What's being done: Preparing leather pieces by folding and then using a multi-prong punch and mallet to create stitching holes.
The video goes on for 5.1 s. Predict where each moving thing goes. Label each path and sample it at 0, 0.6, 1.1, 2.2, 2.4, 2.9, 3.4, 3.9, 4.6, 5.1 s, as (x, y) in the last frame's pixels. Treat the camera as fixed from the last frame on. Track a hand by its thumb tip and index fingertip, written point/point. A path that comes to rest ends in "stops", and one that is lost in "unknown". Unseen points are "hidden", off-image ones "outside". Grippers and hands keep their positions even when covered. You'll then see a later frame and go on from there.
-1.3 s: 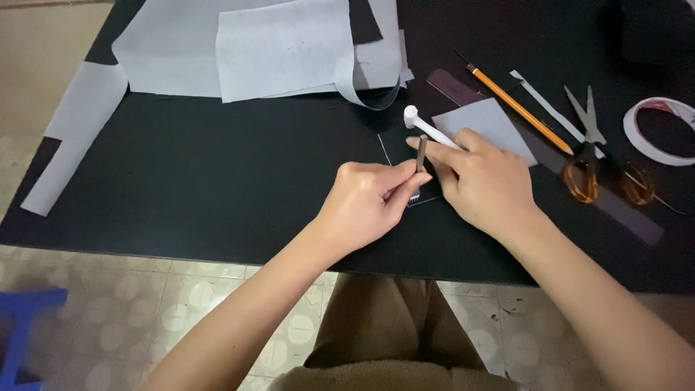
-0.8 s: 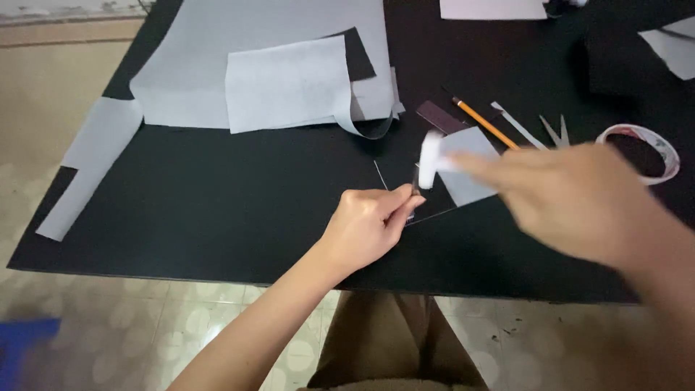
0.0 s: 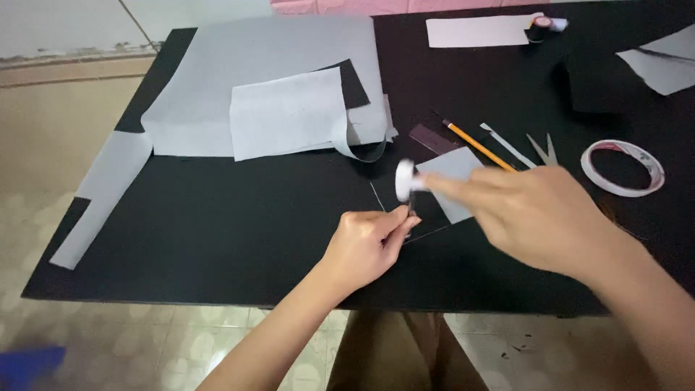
white mallet: (424, 182) (456, 158) (440, 158) (465, 167) (477, 169) (453, 168) stops
metal multi-prong punch: (410, 212) (410, 210) (405, 204) (345, 181) (350, 185) (359, 183) (452, 208) stops
black and grey folded leather piece: (437, 198) (437, 198) (437, 198) (420, 206) (418, 206) (410, 206) stops
left hand: (413, 222)/(406, 222) (414, 221)/(403, 227) (412, 210)/(398, 231) (350, 174)/(356, 174) (356, 176)/(359, 180) (365, 175)/(373, 180) (463, 207)/(465, 199) (460, 214)/(462, 204) stops
right hand: (482, 200)/(423, 176) (500, 186)/(458, 160) (460, 180)/(435, 147) (450, 195)/(445, 188) (462, 195)/(474, 199) (444, 194)/(444, 182) (449, 215)/(451, 184) (461, 218)/(455, 191) (457, 215)/(449, 185) (457, 217)/(448, 183)

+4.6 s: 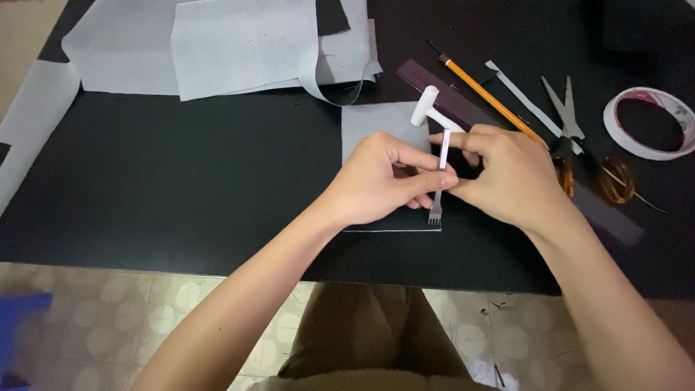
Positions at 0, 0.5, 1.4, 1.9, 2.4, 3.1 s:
white mallet: (444, 121) (443, 121) (444, 120) (445, 120) (533, 145) (498, 171)
metal multi-prong punch: (441, 176) (441, 178) (448, 187) (450, 195) (449, 203) (445, 207)
left hand: (452, 182)/(456, 167) (452, 185)/(457, 170) (452, 199)/(459, 197) (455, 211)/(444, 220) (456, 225)/(451, 214) (454, 222)/(449, 215)
right hand: (446, 180)/(441, 143) (446, 183)/(439, 141) (445, 180)/(436, 137) (446, 183)/(433, 136) (572, 175)/(520, 157) (563, 200)/(513, 173)

